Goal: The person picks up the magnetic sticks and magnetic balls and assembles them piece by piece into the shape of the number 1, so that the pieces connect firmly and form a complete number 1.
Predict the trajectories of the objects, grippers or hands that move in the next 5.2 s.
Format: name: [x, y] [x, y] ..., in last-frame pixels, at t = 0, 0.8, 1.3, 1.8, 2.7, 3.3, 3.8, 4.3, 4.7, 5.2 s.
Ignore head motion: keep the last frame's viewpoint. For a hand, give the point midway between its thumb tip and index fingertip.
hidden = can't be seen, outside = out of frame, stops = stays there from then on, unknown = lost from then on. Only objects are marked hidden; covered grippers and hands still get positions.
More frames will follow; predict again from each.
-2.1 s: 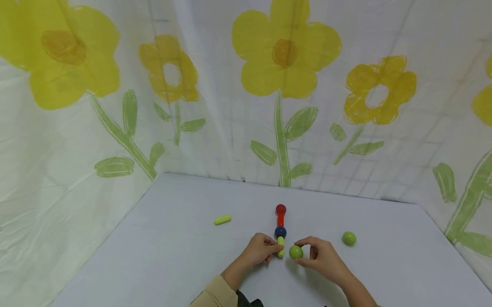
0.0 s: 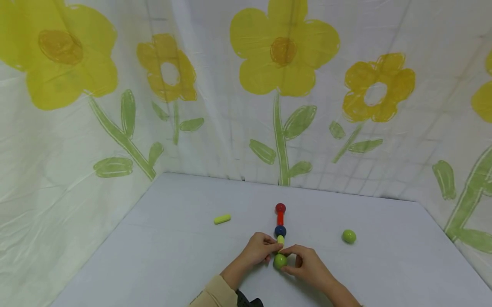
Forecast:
yellow-green magnetic stick: [222, 219] [222, 219] [222, 219] [224, 219] [223, 219] [229, 220] [247, 230] [262, 251] [272, 267] [273, 267]
left hand: [278, 248] [253, 224] [227, 211] [216, 216] [218, 221] [226, 222] [243, 233] [258, 254] [267, 269] [269, 270]

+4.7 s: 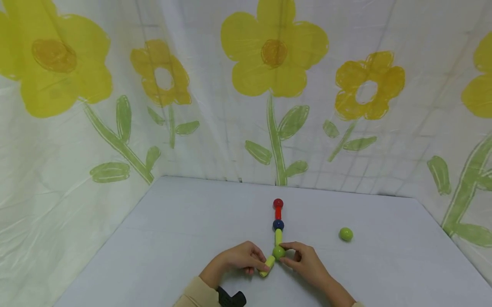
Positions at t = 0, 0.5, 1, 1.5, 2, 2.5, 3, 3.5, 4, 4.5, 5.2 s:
yellow-green magnetic stick: [268, 266] [269, 266] [277, 271] [278, 271] [278, 272] [279, 273] [279, 273] [279, 273] [279, 273] hidden hidden
left hand: [264, 269] [266, 269] [274, 276] [275, 271] stops
right hand: [276, 253] [276, 252] [277, 252] [277, 252] [277, 252] [277, 252] [277, 252] [279, 250] [298, 241] [323, 229] [344, 229]

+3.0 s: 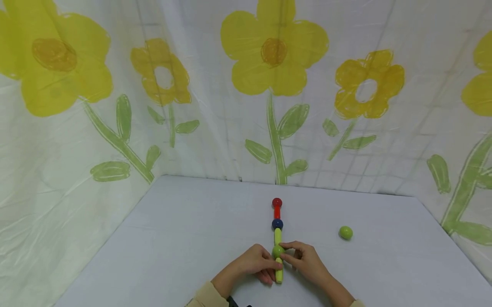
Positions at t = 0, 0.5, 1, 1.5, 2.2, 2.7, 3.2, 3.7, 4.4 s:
green magnetic ball: [346, 232] [346, 232] [346, 232] [346, 232] [346, 232] [345, 232] [345, 232] [344, 232] [331, 239]
right hand: [276, 250] [279, 248] [298, 240] [323, 228] [343, 228] [344, 231] [344, 231] [343, 232] [327, 239]

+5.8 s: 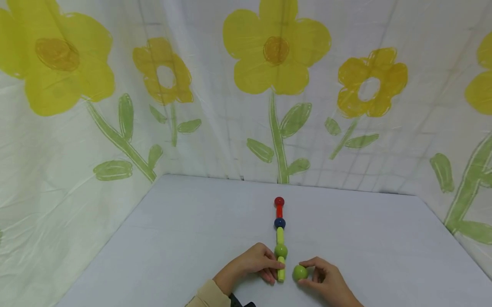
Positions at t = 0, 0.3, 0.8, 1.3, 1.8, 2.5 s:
green magnetic ball: [300, 273] [293, 281] [287, 288] [282, 289] stops
right hand: [295, 273] [289, 281] [283, 288] [278, 290] stops

